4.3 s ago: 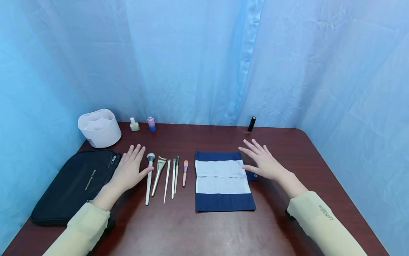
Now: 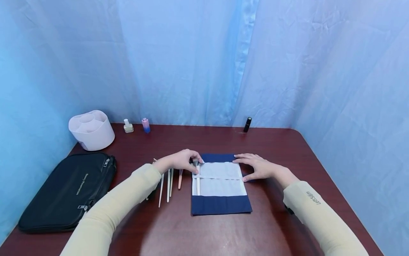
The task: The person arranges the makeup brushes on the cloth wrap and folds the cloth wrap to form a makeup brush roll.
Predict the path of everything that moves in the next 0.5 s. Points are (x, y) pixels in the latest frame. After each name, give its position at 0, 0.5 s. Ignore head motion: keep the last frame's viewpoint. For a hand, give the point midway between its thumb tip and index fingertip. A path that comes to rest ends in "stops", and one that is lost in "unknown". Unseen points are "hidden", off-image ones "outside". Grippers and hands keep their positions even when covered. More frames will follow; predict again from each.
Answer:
left hand: (204, 167) (196, 157)

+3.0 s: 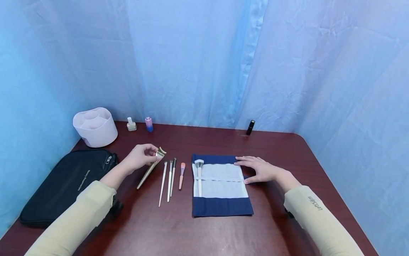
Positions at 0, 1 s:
gold angled contour brush: (150, 169) (188, 147)
left hand: (164, 155) (196, 129)

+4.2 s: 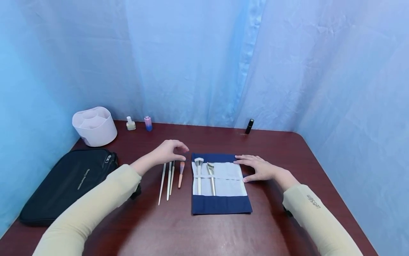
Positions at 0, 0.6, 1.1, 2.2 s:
slim white brush with pale tip: (162, 183) (161, 184) (159, 183) (155, 173)
left hand: (191, 154) (171, 167) (170, 170) (168, 161)

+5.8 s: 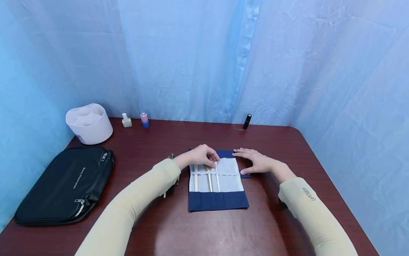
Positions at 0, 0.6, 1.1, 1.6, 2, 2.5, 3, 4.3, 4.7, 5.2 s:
white eyeshadow brush with brown tip: hidden (167, 177) (167, 177) (166, 178) (164, 179) (163, 178) (160, 174) (157, 173) (160, 167) (175, 155)
left hand: (221, 163) (206, 142) (183, 143) (174, 158) (174, 163) (174, 164) (172, 163) (172, 162) (176, 155) (186, 139)

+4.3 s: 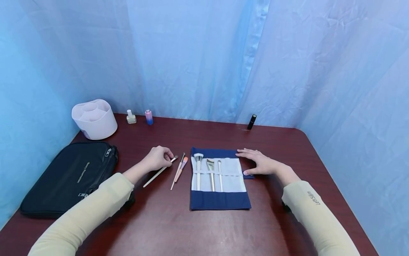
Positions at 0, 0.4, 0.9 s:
white eyeshadow brush with brown tip: (160, 171) (163, 165) (179, 153)
left hand: (175, 161) (179, 153) (190, 138)

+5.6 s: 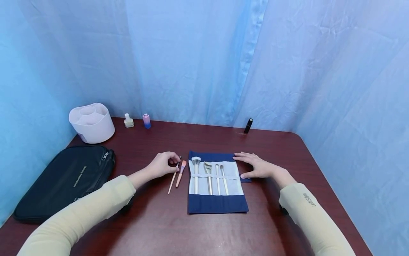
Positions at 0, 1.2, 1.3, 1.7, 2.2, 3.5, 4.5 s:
thin cream brush with dark tip: (174, 175) (165, 168) (166, 166) (179, 153) (202, 144) (227, 157) (231, 177)
left hand: (183, 165) (179, 162) (180, 159) (191, 145) (210, 134) (229, 145) (231, 165)

